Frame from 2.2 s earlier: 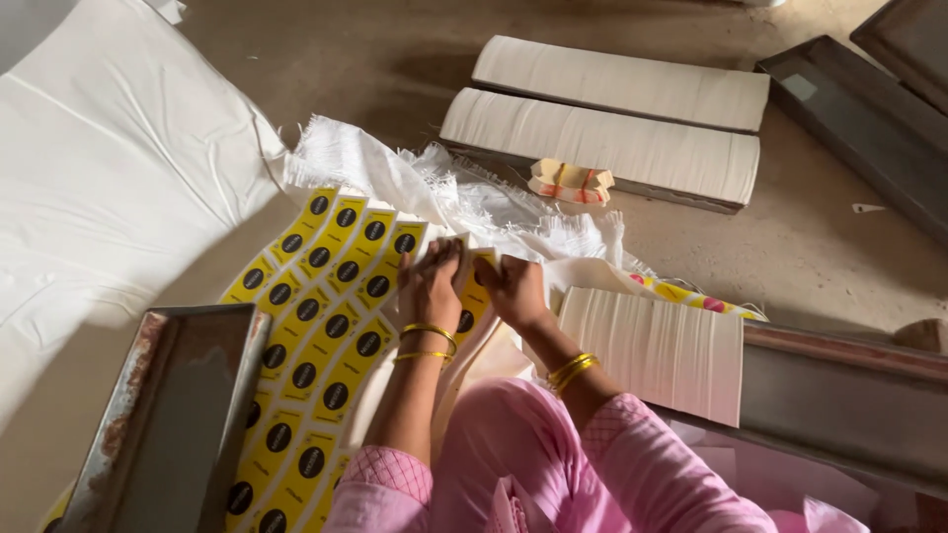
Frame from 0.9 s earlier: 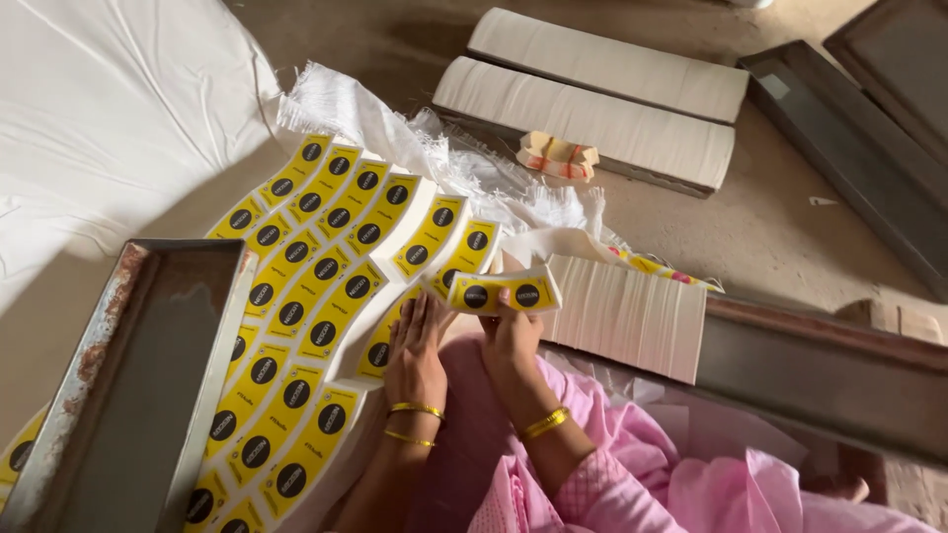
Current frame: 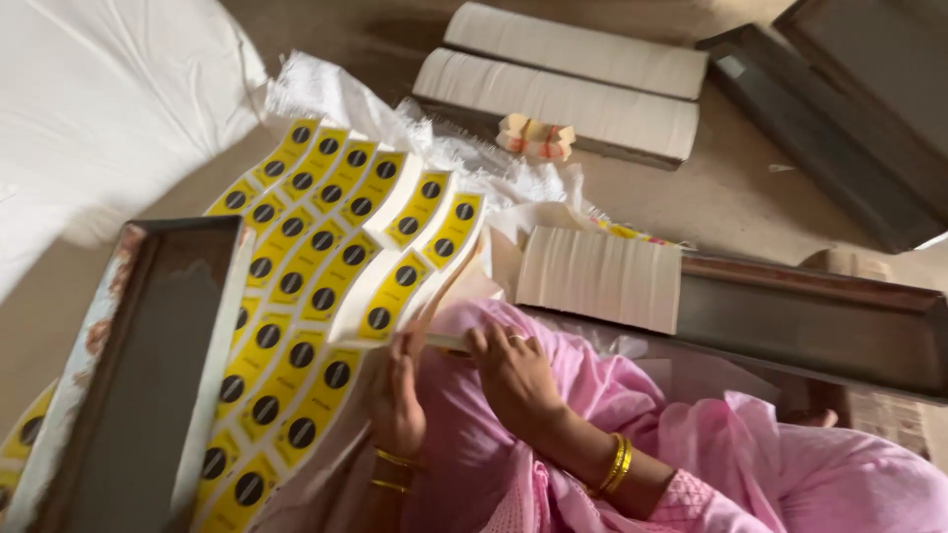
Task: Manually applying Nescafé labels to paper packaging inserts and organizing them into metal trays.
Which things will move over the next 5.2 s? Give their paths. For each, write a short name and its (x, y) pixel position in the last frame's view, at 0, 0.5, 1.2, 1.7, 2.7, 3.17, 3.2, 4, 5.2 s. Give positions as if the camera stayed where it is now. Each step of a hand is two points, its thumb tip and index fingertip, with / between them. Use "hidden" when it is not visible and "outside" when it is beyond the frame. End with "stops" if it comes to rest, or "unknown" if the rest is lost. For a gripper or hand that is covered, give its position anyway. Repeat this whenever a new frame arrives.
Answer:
small stack of yellow Nescafé paper sleeves: (452, 343) (459, 341) (671, 288) (666, 297) (669, 292) (665, 292) (664, 293) (666, 292) hidden
left hand: (405, 359)/(414, 327) (423, 364)/(425, 319) (598, 257)/(595, 231) (657, 297)/(655, 284) (670, 340)/(674, 283) (664, 341)/(675, 284) (661, 341)/(674, 284) (683, 341)/(675, 269) (460, 229)/(453, 216)
right hand: (489, 355)/(479, 327) (486, 356)/(477, 327) (677, 300)/(669, 283) (669, 287)/(671, 289) (666, 279)/(661, 275) (671, 278)/(664, 271) (671, 274)/(663, 272) (665, 285)/(662, 272) (459, 196)/(456, 223)

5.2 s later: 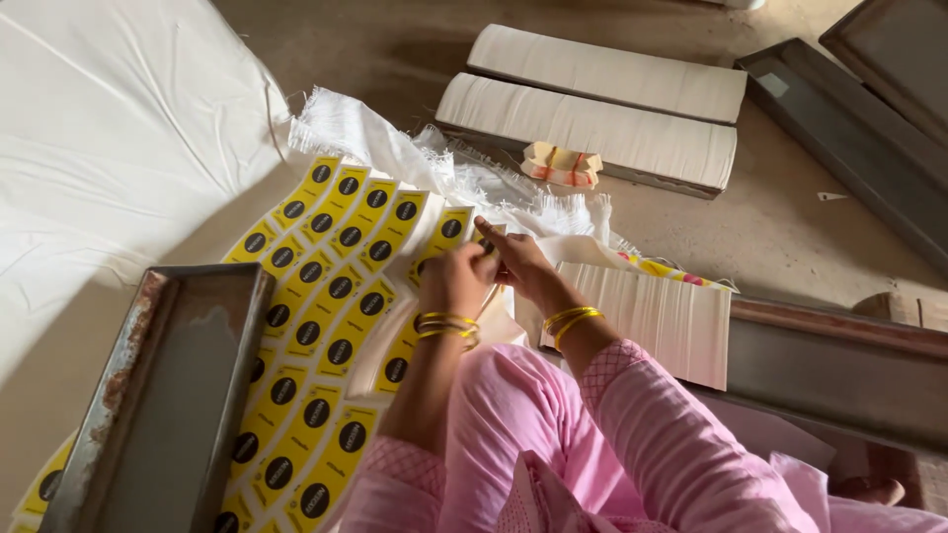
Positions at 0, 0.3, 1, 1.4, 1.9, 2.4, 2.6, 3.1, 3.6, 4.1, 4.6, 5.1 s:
left hand: (482, 256)/(475, 241) (465, 245)/(467, 210) (459, 254)/(467, 211) (462, 251)/(469, 210) (464, 253)/(471, 204) (468, 248)/(471, 210) (470, 248)/(469, 208) (457, 242)/(463, 204) (454, 246)/(462, 203) (456, 242)/(461, 204) (450, 254)/(458, 207) (433, 301)/(425, 268)
right hand: (481, 219)/(478, 246) (482, 234)/(490, 252) (478, 237)/(483, 241) (483, 237)/(488, 245) (484, 241)/(492, 237) (483, 231)/(486, 241) (484, 226)/(490, 237) (482, 222)/(486, 231) (484, 222)/(484, 218) (476, 226)/(490, 240) (474, 241)/(474, 234) (480, 265)/(487, 251)

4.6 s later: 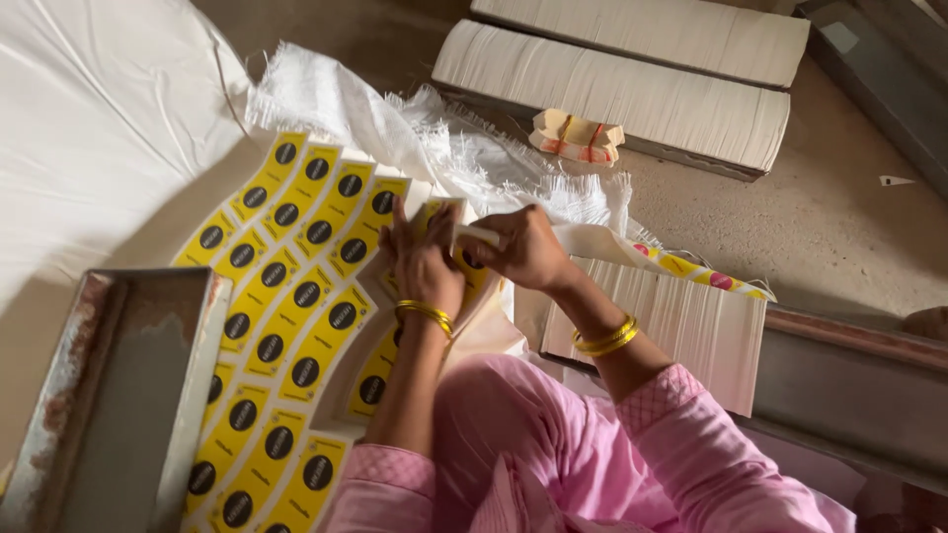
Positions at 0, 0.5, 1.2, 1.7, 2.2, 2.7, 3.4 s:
small stack of yellow Nescafé paper sleeves: (474, 266) (467, 272) (588, 274) (443, 436) (450, 421) (469, 425) (506, 428)
left hand: (443, 254)/(451, 202) (420, 308)/(412, 273) (422, 349)/(411, 305) (374, 440)/(394, 399) (399, 457)/(409, 402) (432, 421)/(429, 371) (456, 392)/(463, 367)
right hand: (468, 242)/(469, 233) (475, 266)/(484, 250) (585, 282)/(582, 280) (466, 443)/(457, 410) (488, 432)/(472, 394) (493, 431)/(476, 403) (546, 414)/(495, 378)

